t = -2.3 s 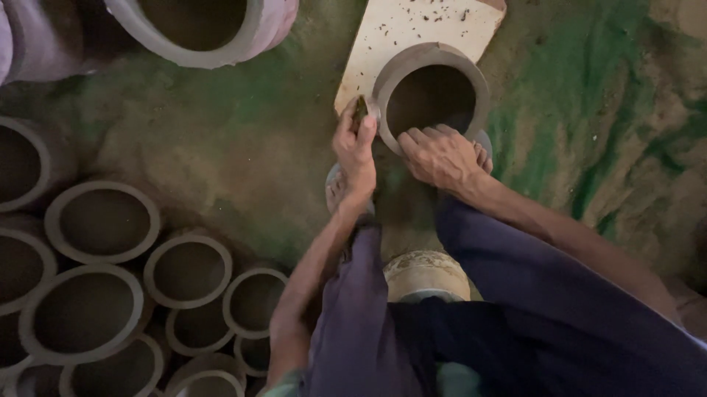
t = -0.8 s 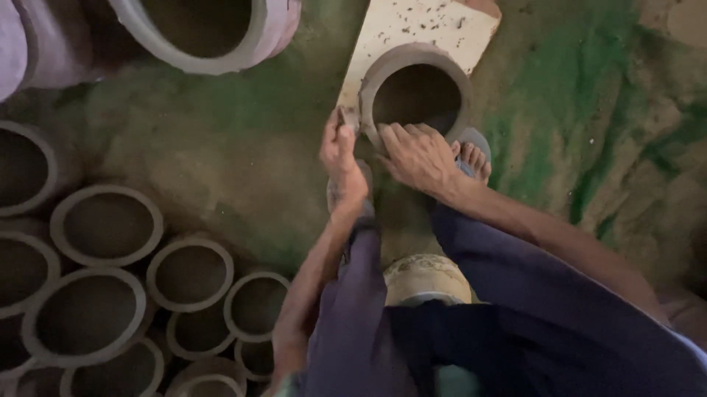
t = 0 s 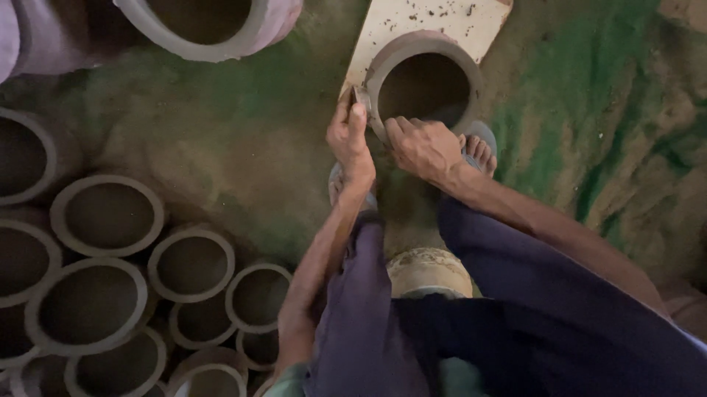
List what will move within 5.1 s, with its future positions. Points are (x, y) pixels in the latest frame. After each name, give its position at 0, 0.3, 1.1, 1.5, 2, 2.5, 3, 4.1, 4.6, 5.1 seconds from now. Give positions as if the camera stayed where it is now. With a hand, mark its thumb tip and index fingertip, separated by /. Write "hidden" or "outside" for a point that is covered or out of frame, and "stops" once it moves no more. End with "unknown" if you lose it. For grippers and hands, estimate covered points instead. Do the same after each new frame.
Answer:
small clay pot: (424, 88) (424, 88) (424, 89) (415, 110) (411, 139) (437, 162) (431, 165) (434, 173) (435, 177) (444, 155)
metal scraping ring: (360, 100) (360, 98) (393, 12) (344, 74) (354, 80) (439, 172) (388, 136) (407, 164) (417, 173) (420, 154)
left hand: (357, 105)/(351, 87) (356, 102)/(351, 83) (411, 21)/outside (320, 65)/(346, 54) (331, 83)/(360, 56) (454, 208)/(457, 132) (412, 179)/(406, 109) (425, 206)/(437, 131) (431, 194)/(463, 146) (428, 194)/(445, 131)
right hand: (390, 145)/(398, 137) (392, 143)/(399, 136) (393, 144)/(402, 135) (442, 134)/(446, 137) (458, 148)/(427, 156) (437, 205)/(437, 191) (451, 214)/(458, 200) (460, 227)/(462, 206) (454, 227)/(455, 204) (453, 218)/(452, 198)

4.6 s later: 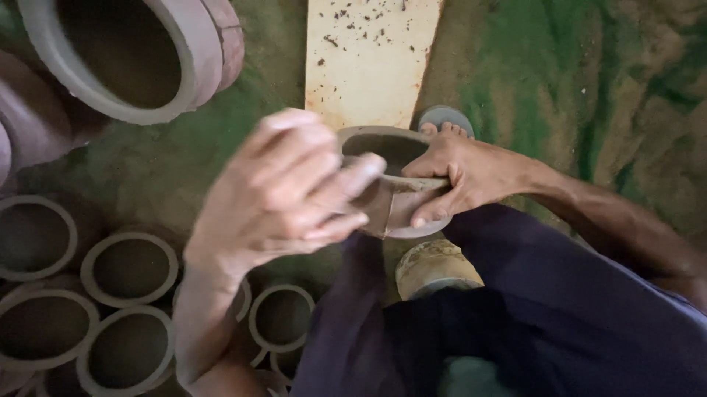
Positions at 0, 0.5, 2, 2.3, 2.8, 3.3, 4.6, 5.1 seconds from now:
small clay pot: (394, 182) (399, 158) (397, 131) (403, 123) (402, 122) (410, 112) (419, 117) (423, 112)
metal scraping ring: (348, 193) (352, 171) (401, 180) (404, 173) (365, 223) (407, 175) (401, 193) (421, 185)
left hand: (372, 208)/(380, 160) (373, 207)/(369, 145) (436, 200)/(388, 142) (441, 181)/(397, 132) (396, 227)/(363, 181) (437, 187)/(399, 134) (434, 208)/(391, 152) (460, 214)/(412, 140)
right hand: (421, 228)/(421, 203) (418, 219)/(418, 198) (447, 129)/(437, 167) (453, 132)/(447, 170) (465, 124)/(450, 152) (478, 113)/(448, 137) (518, 64)/(474, 84) (524, 61)/(462, 71)

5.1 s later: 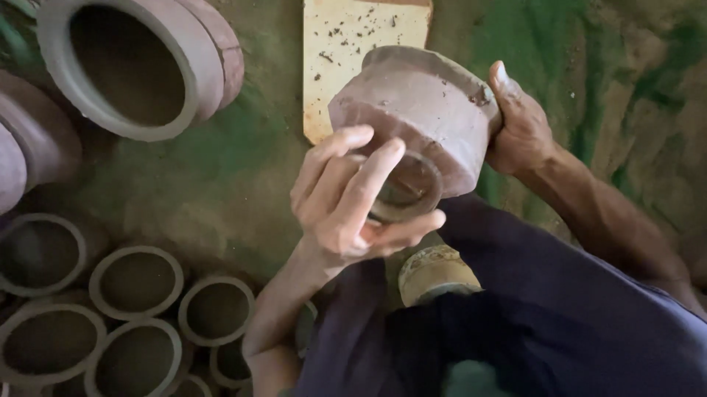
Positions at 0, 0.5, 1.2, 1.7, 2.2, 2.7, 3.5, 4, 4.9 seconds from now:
small clay pot: (414, 119) (424, 120) (412, 139) (395, 127) (391, 122) (390, 119) (397, 121) (399, 123) (412, 136)
metal scraping ring: (404, 186) (386, 199) (370, 175) (435, 157) (432, 168) (434, 157) (432, 153) (468, 222) (365, 163)
left hand: (443, 213)/(393, 143) (420, 218)/(381, 159) (394, 196)/(366, 113) (472, 176)/(424, 114) (470, 189)/(413, 120) (468, 165)/(422, 115) (468, 160)/(418, 107) (475, 256)/(473, 179) (349, 171)/(338, 109)
right hand: (507, 66)/(450, 79) (518, 68)/(465, 79) (475, 111)/(440, 138) (461, 109)/(434, 152) (457, 102)/(452, 152) (454, 101)/(452, 152) (458, 98)/(449, 152) (461, 105)/(455, 157) (467, 80)/(424, 90)

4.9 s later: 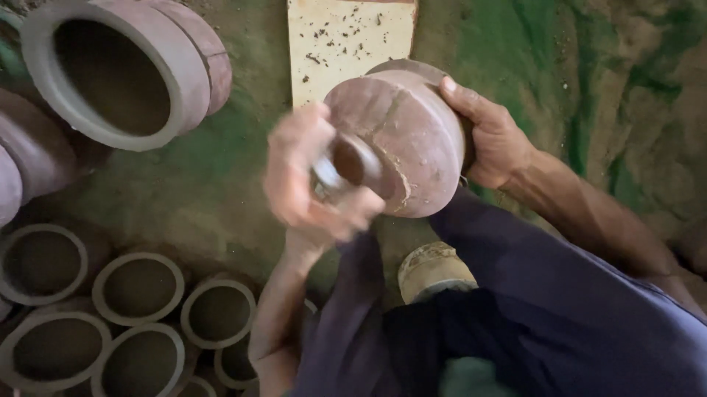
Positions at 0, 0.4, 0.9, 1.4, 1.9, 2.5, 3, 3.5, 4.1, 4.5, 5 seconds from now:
small clay pot: (400, 138) (397, 131) (401, 135) (401, 129) (403, 121) (403, 124) (386, 143) (386, 156) (377, 160) (381, 160) (388, 150)
metal scraping ring: (348, 169) (377, 187) (356, 177) (366, 179) (432, 196) (394, 190) (297, 121) (285, 122) (293, 122) (289, 162) (385, 222)
left hand: (331, 178)/(319, 116) (416, 216)/(383, 155) (397, 207)/(361, 135) (408, 190)/(364, 119) (454, 227)/(434, 161) (421, 216)/(404, 164) (270, 133)/(316, 103) (245, 139)/(289, 96) (259, 131)/(309, 100) (280, 168)/(288, 128) (415, 230)/(373, 184)
right hand: (450, 81)/(409, 92) (453, 79)/(410, 90) (460, 79)/(417, 91) (466, 78)/(423, 86) (460, 59)/(415, 68) (460, 61)/(414, 69) (443, 184)/(438, 190) (431, 174)/(417, 181) (407, 207)/(390, 183) (434, 152)/(398, 160) (437, 136)/(443, 178)

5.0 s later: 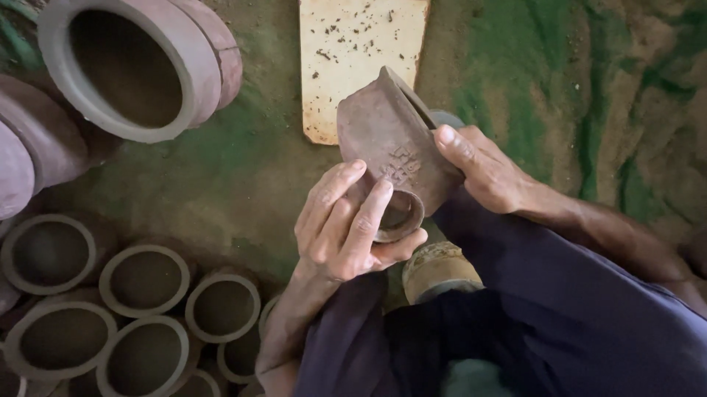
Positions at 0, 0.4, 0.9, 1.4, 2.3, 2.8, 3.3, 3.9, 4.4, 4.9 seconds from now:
small clay pot: (398, 141) (409, 133) (408, 128) (406, 134) (388, 163) (391, 157) (389, 149) (393, 144) (402, 133) (414, 138)
metal scraping ring: (393, 215) (383, 235) (384, 217) (387, 199) (311, 113) (390, 208) (407, 195) (406, 196) (399, 201) (376, 224)
left hand: (424, 225)/(383, 176) (412, 264)/(367, 197) (425, 230)/(382, 175) (421, 215)/(373, 160) (278, 127)/(321, 92) (424, 236)/(375, 164) (444, 205)/(398, 154) (444, 217)/(396, 154) (430, 207)/(391, 159) (415, 248)/(367, 182)
right hand: (449, 129)/(452, 172) (464, 116)/(438, 158) (460, 116)/(449, 166) (469, 125)/(463, 167) (427, 166)/(410, 178) (440, 142)/(431, 180) (430, 150)/(437, 192) (439, 145)/(455, 189) (442, 140)/(466, 178) (474, 88)/(443, 134)

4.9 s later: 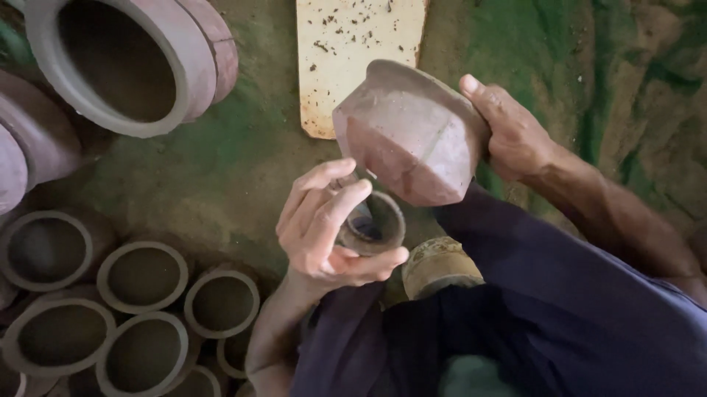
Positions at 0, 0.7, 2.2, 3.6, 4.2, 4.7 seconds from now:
small clay pot: (411, 132) (417, 124) (428, 101) (423, 118) (423, 107) (428, 101)
metal scraping ring: (371, 222) (381, 206) (379, 152) (303, 114) (388, 211) (401, 199)
left hand: (411, 245)/(361, 178) (414, 221)/(371, 168) (421, 181)/(360, 108) (264, 128)/(308, 87) (423, 240)/(371, 186) (442, 227)/(379, 163)
right hand: (472, 79)/(442, 128) (490, 67)/(459, 91) (505, 60)/(450, 58) (515, 96)/(457, 65) (511, 47)/(457, 43) (528, 63)/(473, 50)

